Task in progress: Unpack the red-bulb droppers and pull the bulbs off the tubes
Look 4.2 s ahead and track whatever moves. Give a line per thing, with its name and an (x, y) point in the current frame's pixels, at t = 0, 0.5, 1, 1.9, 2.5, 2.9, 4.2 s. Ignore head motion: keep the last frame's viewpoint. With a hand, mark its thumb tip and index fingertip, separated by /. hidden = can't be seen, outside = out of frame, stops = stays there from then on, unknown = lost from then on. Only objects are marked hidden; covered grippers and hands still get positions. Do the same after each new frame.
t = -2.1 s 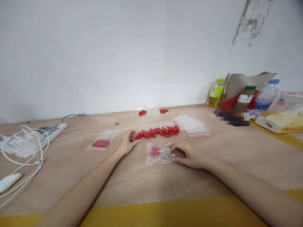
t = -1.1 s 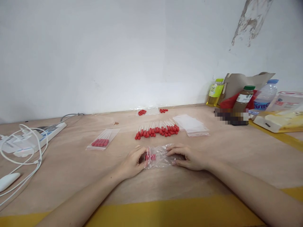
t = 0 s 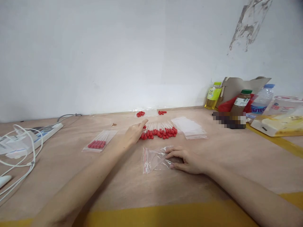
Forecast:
clear zip bag: (157, 160) (158, 160) (156, 160) (157, 161) (175, 122) (186, 126) hidden
clear zip bag: (100, 141) (100, 141) (100, 141) (100, 141) (103, 139) hidden (160, 162)
pair of red-bulb droppers: (98, 144) (98, 144) (98, 144) (98, 144) hidden hidden (154, 166)
bunch of red-bulb droppers: (102, 144) (102, 144) (102, 144) (102, 144) (101, 143) hidden (156, 162)
left hand: (144, 130)/(147, 122) (140, 143)/(142, 141) (148, 157)/(144, 161) (144, 175)/(152, 158) (109, 141)/(104, 135) unknown
right hand: (172, 168)/(165, 159) (173, 168)/(167, 160) (170, 168)/(162, 156) (168, 164)/(165, 153) (183, 121)/(183, 123) (195, 123)/(199, 120) (159, 178)/(149, 160)

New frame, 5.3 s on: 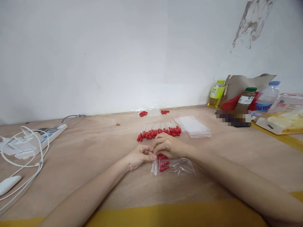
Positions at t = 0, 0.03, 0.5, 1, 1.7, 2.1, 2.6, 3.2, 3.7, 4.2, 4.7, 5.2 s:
clear zip bag: (173, 166) (173, 166) (171, 168) (171, 174) (162, 156) (161, 155) (163, 156) stops
pair of red-bulb droppers: (165, 163) (165, 163) (163, 165) (161, 167) (159, 157) (158, 155) (157, 156) (154, 156) (139, 153) (122, 132) (135, 135) (136, 136)
bunch of red-bulb droppers: (164, 160) (164, 159) (163, 161) (161, 165) (159, 153) (158, 151) (158, 152) stops
left hand: (158, 158)/(157, 154) (157, 158)/(157, 154) (156, 158)/(156, 156) (156, 157)/(155, 153) (150, 155)/(152, 156) (156, 163)/(156, 155) (155, 163)/(157, 155) (152, 158)/(153, 159) (135, 153)/(135, 150) (124, 134)/(123, 132) (132, 133)/(132, 129) (136, 141)/(136, 140)
right hand: (157, 153)/(155, 156) (157, 152)/(155, 156) (156, 153)/(155, 157) (157, 157)/(159, 162) (169, 160)/(169, 155) (168, 158)/(170, 154) (171, 170)/(167, 156) (171, 166)/(168, 157) (172, 166)/(170, 157) (172, 166)/(169, 156) (172, 166)/(170, 157) (173, 167)/(168, 152)

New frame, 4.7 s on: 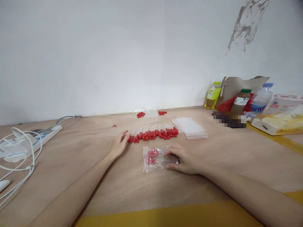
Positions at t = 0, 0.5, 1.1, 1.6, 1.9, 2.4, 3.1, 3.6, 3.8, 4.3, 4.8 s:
bunch of red-bulb droppers: (154, 156) (154, 156) (150, 159) (143, 159) (140, 158) (137, 160) (131, 156) (112, 128) (128, 126) (135, 132) (131, 130)
left hand: (129, 135)/(129, 131) (132, 142)/(132, 142) (153, 163)/(155, 157) (145, 161)/(149, 156) (144, 162)/(148, 157) (140, 162)/(139, 161) (136, 159)/(134, 156) (117, 128)/(115, 126) (129, 126)/(129, 125) (142, 133)/(138, 131) (134, 130)/(133, 129)
right hand: (169, 168)/(167, 159) (169, 169)/(165, 154) (169, 169)/(163, 153) (171, 163)/(162, 153) (171, 164)/(162, 153) (175, 164)/(167, 148) (175, 183)/(161, 161) stops

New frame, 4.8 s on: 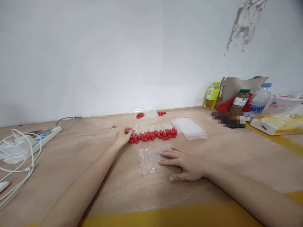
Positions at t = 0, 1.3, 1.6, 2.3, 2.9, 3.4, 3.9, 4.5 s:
red dropper bulb: hidden hidden hidden hidden hidden (141, 134) (148, 154) (149, 158)
clear dropper tube: hidden hidden hidden hidden hidden hidden (160, 150) (158, 156)
left hand: (133, 131)/(132, 130) (149, 171)/(155, 154) (142, 157)/(141, 140) (139, 152)/(140, 140) (141, 151)/(141, 151) (145, 133)/(142, 136) (144, 155)/(146, 156) (151, 161)/(153, 156)
right hand: (173, 183)/(160, 162) (166, 158)/(164, 144) (164, 157)/(168, 151) unknown

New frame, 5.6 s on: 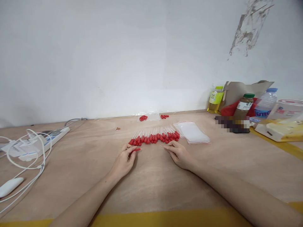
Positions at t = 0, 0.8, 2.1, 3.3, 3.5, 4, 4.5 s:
red dropper bulb: (137, 150) (139, 152) (148, 147) stops
clear dropper tube: (165, 148) (159, 149) (162, 158) hidden hidden hidden hidden
red dropper bulb: hidden hidden (139, 159) (142, 162) (136, 154) (130, 153) (137, 153)
clear dropper tube: hidden hidden (153, 156) (161, 158) (162, 147) (162, 150) (159, 155)
left hand: (136, 152)/(140, 149) (139, 156)/(137, 150) (138, 161)/(138, 161) (143, 160)/(143, 166) (138, 154)/(140, 153) (138, 152)/(136, 151) (144, 155)/(145, 150)
right hand: (168, 150)/(162, 150) (158, 161)/(155, 153) (162, 163)/(157, 149) (165, 157)/(165, 160) (168, 149)/(166, 149) (163, 153)/(163, 150) (160, 163)/(158, 149)

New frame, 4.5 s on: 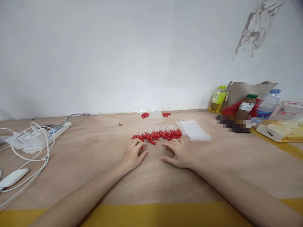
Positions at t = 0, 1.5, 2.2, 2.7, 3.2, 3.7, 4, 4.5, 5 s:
clear dropper tube: (163, 150) (160, 147) (155, 149) stops
red dropper bulb: hidden hidden (138, 137) (143, 145) (152, 155) (153, 159) (154, 162) (142, 155) (131, 146)
clear dropper tube: hidden hidden hidden (154, 138) (162, 153) (162, 159) (162, 161) (162, 151) (162, 150)
left hand: (147, 150)/(148, 146) (152, 133)/(151, 135) (141, 138)/(140, 139) (140, 146)/(138, 147) (148, 153)/(145, 154) (152, 161)/(154, 161) (152, 163)/(154, 165) (141, 155)/(143, 154) (134, 146)/(134, 142)
right hand: (163, 158)/(162, 145) (163, 167)/(158, 152) (154, 159)/(153, 148) (164, 148)/(164, 133) (162, 153)/(160, 151) (163, 158)/(162, 160) (163, 160)/(165, 163) (171, 149)/(170, 152) (165, 150)/(164, 147)

